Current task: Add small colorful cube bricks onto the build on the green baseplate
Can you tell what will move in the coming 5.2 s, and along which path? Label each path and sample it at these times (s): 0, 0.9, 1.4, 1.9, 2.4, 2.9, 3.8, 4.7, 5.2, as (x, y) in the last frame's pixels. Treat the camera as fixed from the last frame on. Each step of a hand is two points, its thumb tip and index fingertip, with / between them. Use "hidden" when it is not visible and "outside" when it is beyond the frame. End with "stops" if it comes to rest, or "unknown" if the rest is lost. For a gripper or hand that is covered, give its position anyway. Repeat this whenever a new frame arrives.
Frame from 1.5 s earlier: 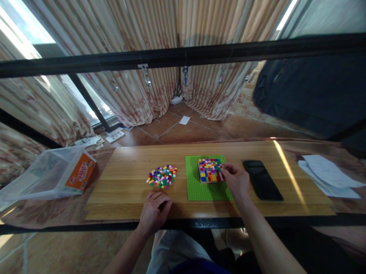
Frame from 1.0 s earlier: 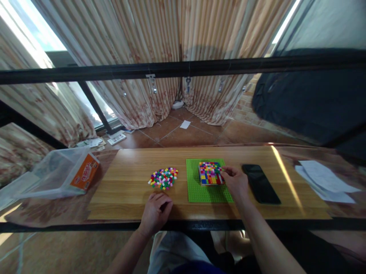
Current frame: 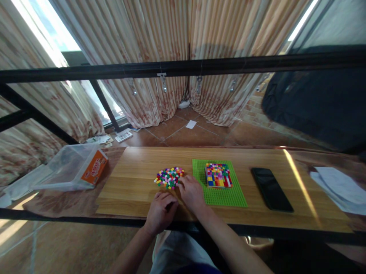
small pale cube brick: (178, 183) (180, 183) (200, 185) (234, 175) (231, 173) (232, 172) hidden hidden hidden
left hand: (177, 203)/(178, 207) (177, 202)/(177, 207) (177, 202)/(177, 206) (177, 202)/(178, 206) (177, 202)/(178, 205) (177, 202)/(178, 206) (177, 202)/(178, 206) (176, 198)/(177, 199) (169, 193)/(172, 190)
right hand: (180, 184)/(178, 184) (181, 185)/(179, 186) (201, 185)/(199, 184) (235, 177)/(233, 176) (232, 175)/(230, 172) (232, 173)/(232, 170) (239, 177)/(237, 175) (233, 181)/(230, 176) (229, 189)/(225, 185)

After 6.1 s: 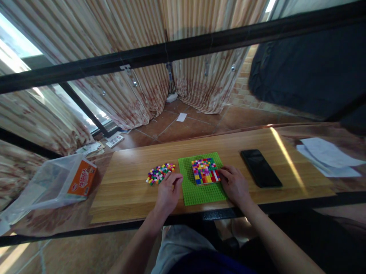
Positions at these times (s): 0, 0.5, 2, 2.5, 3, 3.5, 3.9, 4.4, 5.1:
small colored cube brick: (181, 178) (196, 172) (194, 171) (195, 169) (196, 170) (194, 169) hidden hidden hidden
small orange cube brick: hidden hidden hidden hidden hidden hidden hidden (161, 181) (187, 177)
left hand: (181, 179)/(184, 181) (196, 174)/(198, 174) (194, 173)/(194, 173) (195, 170)/(195, 171) (196, 170)/(196, 172) (195, 170)/(196, 171) (171, 182)/(172, 180) (161, 186)/(164, 185) (186, 177)/(189, 176)

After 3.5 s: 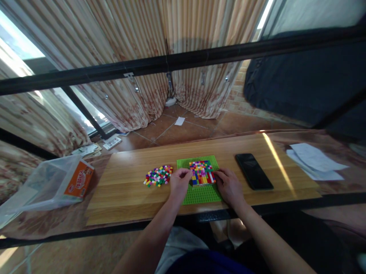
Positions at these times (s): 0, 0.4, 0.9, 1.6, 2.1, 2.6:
small orange cube brick: hidden hidden (158, 182) (184, 178) (198, 174) (196, 174)
left hand: (191, 172)/(192, 173) (168, 183)/(169, 182) (159, 187)/(161, 186) (183, 179)/(186, 178) (198, 174)/(202, 176) (195, 175)/(198, 176)

